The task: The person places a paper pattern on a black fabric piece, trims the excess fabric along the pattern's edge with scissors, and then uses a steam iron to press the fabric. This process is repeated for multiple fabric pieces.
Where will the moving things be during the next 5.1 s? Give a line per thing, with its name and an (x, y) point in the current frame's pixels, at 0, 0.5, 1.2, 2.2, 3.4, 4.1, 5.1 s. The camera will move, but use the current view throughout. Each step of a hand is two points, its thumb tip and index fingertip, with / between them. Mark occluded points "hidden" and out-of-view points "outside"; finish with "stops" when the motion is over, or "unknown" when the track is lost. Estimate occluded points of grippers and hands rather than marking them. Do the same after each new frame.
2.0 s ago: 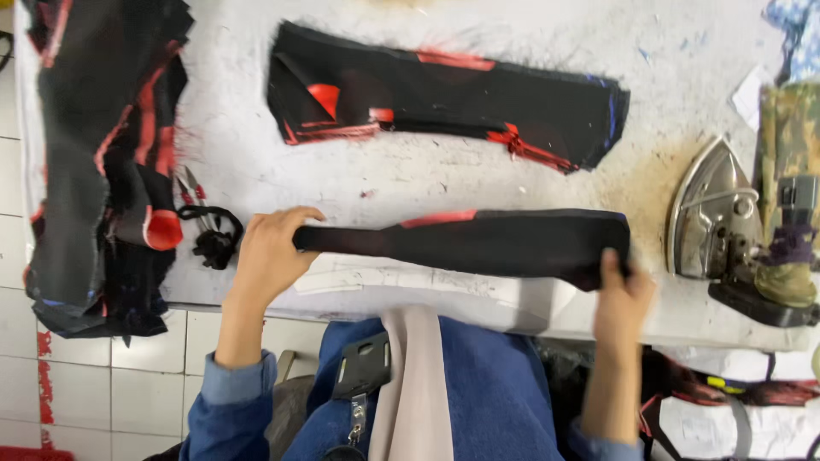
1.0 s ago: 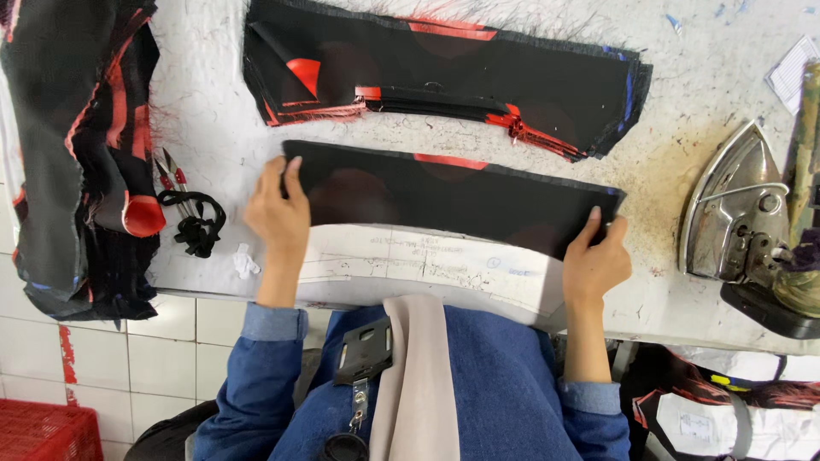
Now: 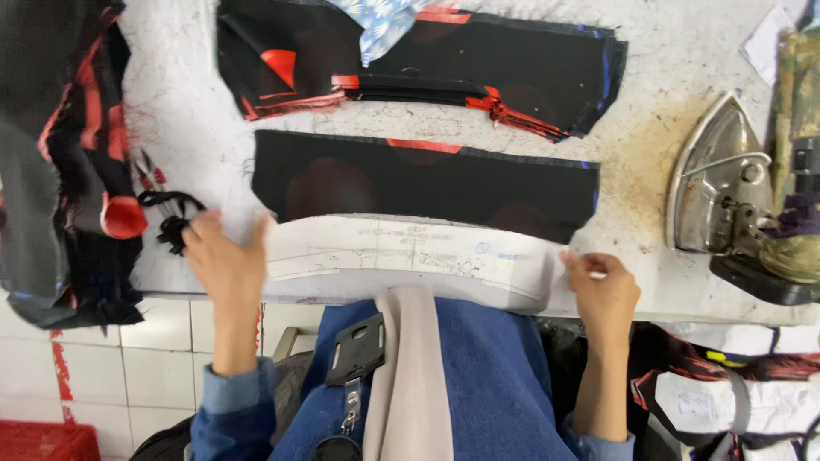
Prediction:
white paper pattern: (413, 248) (414, 275) (428, 182) (422, 184) (434, 179) stops
red thread snips with black cord: (154, 181) (154, 181) (154, 181) (154, 181) (147, 180) (518, 228) (496, 253)
left hand: (264, 222)/(218, 219) (282, 276)/(276, 280) (292, 171)/(267, 181) (310, 205)/(300, 183) (142, 202)/(146, 213) (478, 303)/(490, 268) (489, 232)/(510, 206)
right hand: (567, 255)/(587, 260) (556, 286)/(581, 306) (573, 196)/(586, 198) (537, 231)/(541, 210) (532, 241)/(552, 220) (507, 224)/(489, 215) (511, 237)/(485, 255)

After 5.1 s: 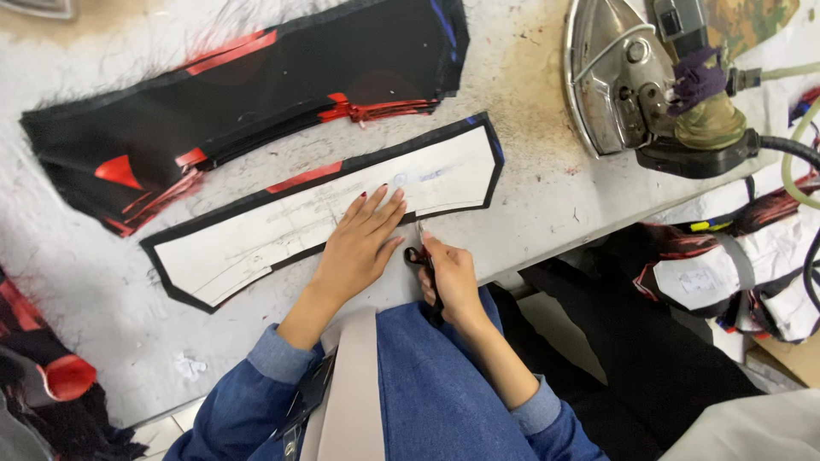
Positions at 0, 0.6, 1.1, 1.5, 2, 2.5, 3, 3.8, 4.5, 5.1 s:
red thread snips with black cord: (425, 247) (416, 234) (411, 237) (340, 279) (281, 288) (293, 283) (260, 320) (223, 347) stops
metal steam iron: (641, 83) (641, 83) (641, 83) (641, 83) (641, 83) (641, 83) (641, 83) (641, 83) (641, 79) (492, 212)
left hand: (403, 237)/(408, 205) (407, 235)/(417, 210) (401, 241)/(414, 220) (243, 274)/(251, 259) (244, 277)/(249, 265) (244, 277)/(250, 263) (202, 274)/(210, 260) (397, 243)/(386, 224) (395, 216)/(383, 218) (381, 215)/(379, 216)
right hand: (424, 232)/(410, 260) (422, 222)/(409, 248) (417, 230)/(407, 254) (341, 277)/(340, 298) (270, 284)/(272, 318) (284, 279)/(284, 305) (231, 342)/(257, 333) (412, 220)/(404, 217) (655, 18)/(660, 46) (442, 279)/(467, 242)

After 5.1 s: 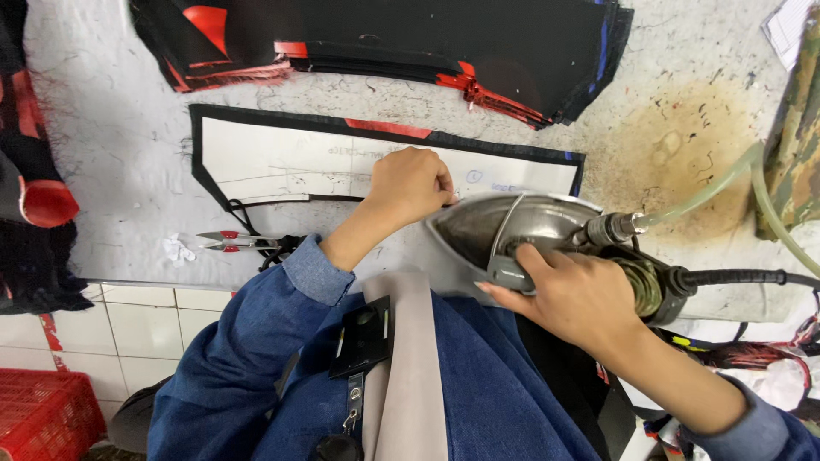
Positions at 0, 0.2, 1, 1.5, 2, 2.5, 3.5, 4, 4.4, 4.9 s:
black fabric piece with red marks: (388, 132) (391, 134) (391, 134) (387, 132) (383, 135) (380, 134) (370, 138) (359, 138) (387, 134) (401, 135)
metal steam iron: (538, 243) (530, 233) (498, 227) (561, 201) (474, 239) (456, 233) (433, 242) (412, 205) (569, 209) (664, 200)
left hand: (450, 196)/(446, 196) (406, 184)/(399, 187) (361, 175)/(358, 177) (375, 194)/(356, 188) (359, 191)/(351, 188) (328, 196)/(317, 195) (309, 193)/(300, 180) (248, 155)/(245, 147) (372, 205)/(364, 192) (390, 211)/(383, 202)
right hand: (491, 289)/(533, 268) (486, 273)/(528, 254) (440, 257)/(471, 234) (553, 189)/(576, 192) (405, 274)/(442, 255) (385, 278)/(415, 251) (374, 299)/(402, 271) (326, 243)/(379, 220) (553, 207)/(589, 200) (452, 218)/(451, 208)

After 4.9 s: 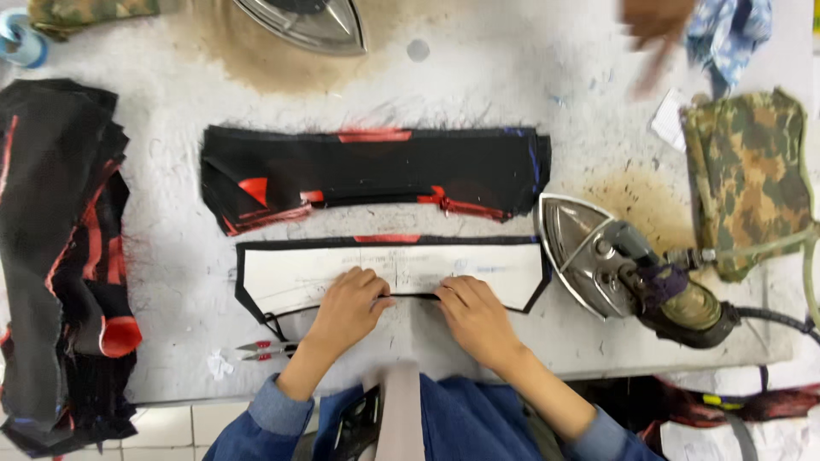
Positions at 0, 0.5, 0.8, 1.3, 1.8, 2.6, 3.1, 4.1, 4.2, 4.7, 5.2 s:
metal steam iron: (612, 262) (612, 262) (612, 262) (612, 262) (612, 262) (569, 296) (507, 310) (480, 315) (474, 311) (494, 300) (461, 319)
left hand: (390, 302)/(383, 295) (423, 296)/(416, 290) (428, 291)/(420, 288) (448, 290)/(437, 281) (450, 286)/(451, 285) (443, 280)/(445, 280) (414, 294)/(407, 274) (401, 280)/(395, 278) (378, 278)/(378, 278) (376, 294)/(368, 287) (374, 291)/(367, 286)
right hand: (439, 300)/(437, 292) (448, 287)/(438, 283) (465, 296)/(459, 293) (463, 283)/(464, 284) (473, 315)/(466, 303) (560, 321)/(557, 303) (463, 336)/(479, 307) (442, 353)/(454, 322) (431, 342)/(446, 312) (461, 330)/(482, 307) (425, 367)/(434, 335)

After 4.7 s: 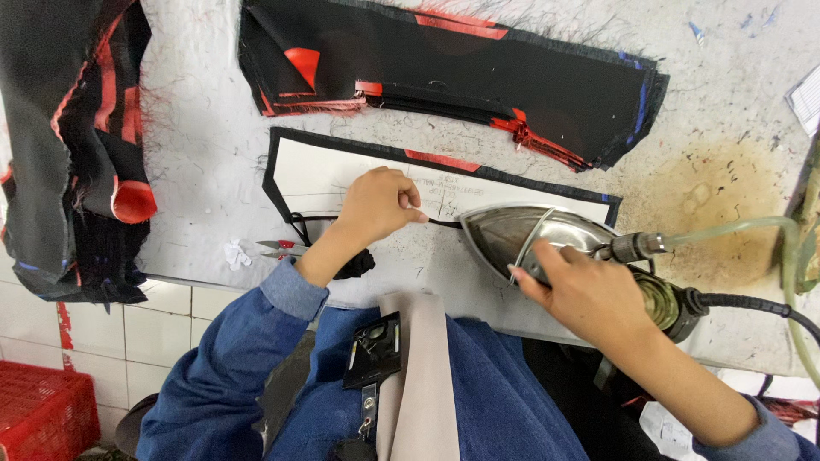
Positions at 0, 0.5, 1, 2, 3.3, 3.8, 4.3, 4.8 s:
black fabric piece with red marks: (442, 164) (442, 163) (439, 164) (439, 164) (440, 189) (479, 71) (460, 53) (460, 53)
white paper pattern: (441, 196) (441, 196) (441, 196) (439, 194) (457, 289) stops
metal steam iron: (557, 252) (518, 265) (469, 235) (724, 252) stops
black fabric piece with red marks: (32, 115) (32, 115) (32, 115) (32, 115) (32, 115) (32, 115) outside (20, 75)
left hand: (421, 218)/(414, 208) (418, 214)/(412, 207) (372, 214)/(357, 194) (283, 201)/(293, 180) (307, 173)/(280, 169) (242, 44)/(252, 22) (27, 103)/(18, 77) (38, 145)/(25, 143)
right hand: (517, 276)/(545, 258) (471, 307)/(488, 276) (418, 262)/(448, 243) (652, 201)/(645, 171) (586, 236)/(631, 231) (671, 117)/(720, 104) (623, 120)/(656, 86) (499, 178)/(498, 166)

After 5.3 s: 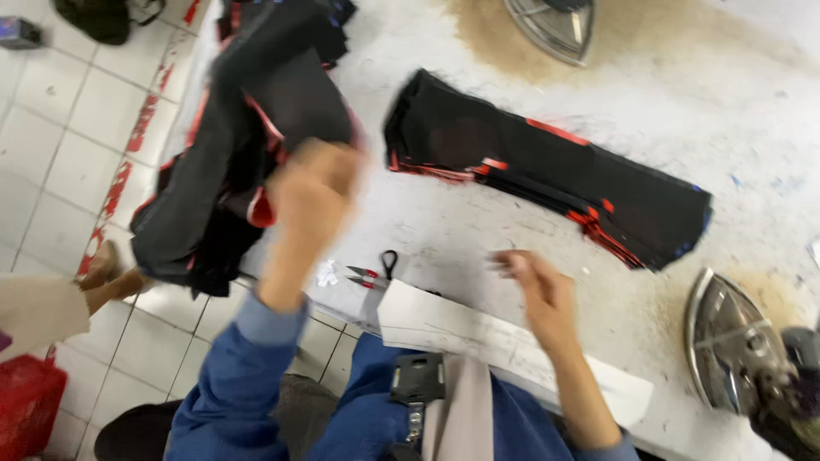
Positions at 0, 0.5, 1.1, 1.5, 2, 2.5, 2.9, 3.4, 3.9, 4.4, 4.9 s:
white paper pattern: (512, 348) (512, 348) (512, 348) (512, 348) (512, 348) (512, 348) (512, 348) (512, 348) (512, 348) (507, 343) (486, 343)
black fabric piece with red marks: (305, 102) (541, 286) (512, 278) (522, 280) (550, 295) (660, 297) (523, 283) (515, 273) (508, 269) stops
left hand: (366, 162)/(355, 166) (434, 280)/(454, 287) (420, 261)/(411, 243) (424, 238)/(405, 219) (466, 272)/(464, 176) (446, 289)/(436, 281) (408, 233)/(395, 230) (401, 208)/(400, 205) (395, 200)/(386, 197) (400, 285)/(374, 267) (344, 260)/(336, 260)
right hand: (514, 256)/(496, 253) (664, 307)/(661, 297) (624, 301)/(631, 309) (654, 317)/(667, 320) (515, 289)/(526, 284) outside (658, 333)/(660, 335) (652, 310)/(649, 330) (662, 311)/(664, 323) (604, 370)/(653, 380) (605, 377)/(619, 369)

